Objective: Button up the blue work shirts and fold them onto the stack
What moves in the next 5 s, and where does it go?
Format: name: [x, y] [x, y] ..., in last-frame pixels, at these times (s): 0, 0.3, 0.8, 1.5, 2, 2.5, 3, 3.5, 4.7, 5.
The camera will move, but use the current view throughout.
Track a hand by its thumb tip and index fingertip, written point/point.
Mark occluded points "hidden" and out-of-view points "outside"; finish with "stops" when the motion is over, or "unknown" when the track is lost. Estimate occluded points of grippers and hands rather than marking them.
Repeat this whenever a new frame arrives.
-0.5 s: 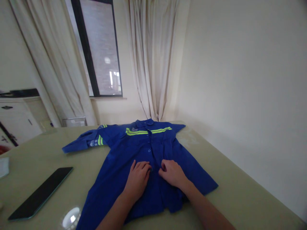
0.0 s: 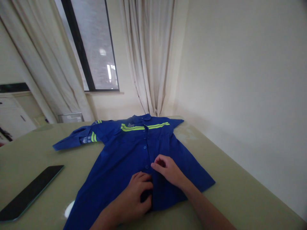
left hand: [151, 201]/[156, 198] [149, 213]/[156, 202] [142, 176]/[143, 179] [143, 175]/[144, 175] [145, 180]/[149, 181] [144, 180]/[150, 182] [147, 177]/[151, 180] [145, 181]/[150, 180] stops
right hand: [151, 164]/[155, 167] [148, 180]/[154, 179] [157, 205]/[153, 186] [151, 164]/[156, 166] [148, 168]/[154, 178] [149, 169]/[150, 161] [150, 176]/[147, 171] [150, 177]/[147, 175] [151, 177]/[146, 177] [149, 178]/[147, 177]

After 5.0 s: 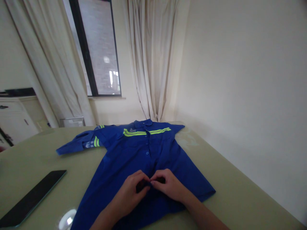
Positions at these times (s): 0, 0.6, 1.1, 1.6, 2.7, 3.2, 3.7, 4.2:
left hand: [148, 186]/[151, 185] [147, 188]/[152, 187] [146, 190]/[147, 184] [147, 187]/[148, 184] [158, 208]/[153, 201] [149, 200]/[152, 196] [148, 196]/[157, 189] [149, 178]/[152, 176]
right hand: [151, 185]/[149, 184] [150, 189]/[149, 185] [150, 188]/[150, 186] [150, 191]/[150, 187] [151, 177]/[153, 176] [157, 189]/[151, 178] [153, 179]/[152, 174] [156, 176]/[156, 174]

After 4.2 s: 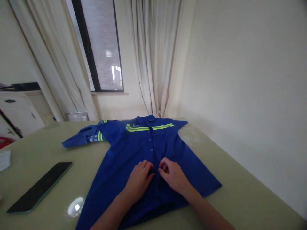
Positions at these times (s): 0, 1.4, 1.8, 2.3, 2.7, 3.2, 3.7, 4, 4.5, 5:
left hand: [152, 172]/[154, 170] [157, 174]/[155, 178] [156, 171]/[156, 176] [151, 173]/[155, 168] [148, 171]/[153, 171] [150, 171]/[153, 171] [150, 169]/[153, 169] [149, 168]/[152, 168] stops
right hand: [159, 170]/[159, 168] [155, 166]/[159, 163] [157, 164]/[161, 162] [163, 165]/[162, 168] [154, 174]/[156, 169] [159, 173]/[154, 169] [159, 173]/[154, 167] [157, 174]/[153, 168] [153, 169]/[152, 169] [154, 169]/[153, 169]

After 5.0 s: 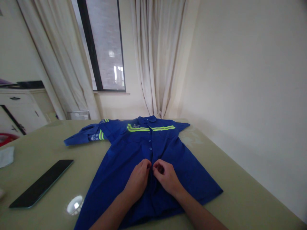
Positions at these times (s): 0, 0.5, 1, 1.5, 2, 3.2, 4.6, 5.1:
blue work shirt with neon stripes: [151, 151] [151, 151] [151, 151] [151, 151] [151, 151] [155, 160] stops
left hand: [147, 168]/[152, 169] [152, 166]/[153, 167] [151, 166]/[152, 167] [151, 165]/[151, 163] [150, 169]/[156, 168] [154, 197]/[161, 178] [161, 169]/[162, 154] [158, 166]/[158, 153]
right hand: [154, 169]/[152, 170] [154, 171]/[152, 170] [154, 170]/[153, 170] [153, 166]/[153, 168] [155, 166]/[155, 170] [162, 162]/[161, 156] [160, 163]/[159, 153] [163, 162]/[163, 156]

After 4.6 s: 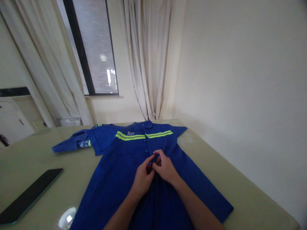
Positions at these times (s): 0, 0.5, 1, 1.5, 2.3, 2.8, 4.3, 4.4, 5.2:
left hand: [154, 169]/[155, 155] [152, 167]/[152, 154] [150, 169]/[154, 152] [149, 161]/[151, 152] [147, 163]/[151, 164] [147, 163]/[150, 163] [149, 163]/[151, 163] [148, 164]/[152, 163] [147, 166]/[151, 164]
right hand: [153, 164]/[152, 154] [157, 162]/[156, 157] [159, 158]/[158, 155] [152, 160]/[155, 159] [155, 163]/[153, 161] [153, 160]/[149, 164] [153, 162]/[151, 163] stops

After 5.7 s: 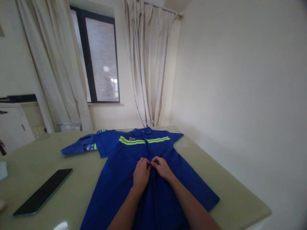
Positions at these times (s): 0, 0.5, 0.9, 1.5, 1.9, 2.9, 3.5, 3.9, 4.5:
blue work shirt with neon stripes: [150, 165] [149, 168] [150, 171] [149, 172] [149, 173] [149, 174] [149, 174] [151, 177] [152, 196]
left hand: [148, 166]/[149, 166] [148, 169]/[150, 167] [146, 170]/[148, 170] [144, 161]/[146, 161] [144, 160]/[147, 160] [147, 158]/[148, 160] [146, 159]/[148, 161] [147, 167]/[147, 159] [145, 162]/[146, 160]
right hand: [152, 164]/[151, 164] [152, 162]/[149, 162] [147, 162]/[151, 159] [151, 159]/[149, 158] [149, 160]/[146, 157] [149, 160]/[148, 160] [151, 159]/[148, 159] [149, 159]/[150, 160] [153, 159]/[151, 159]

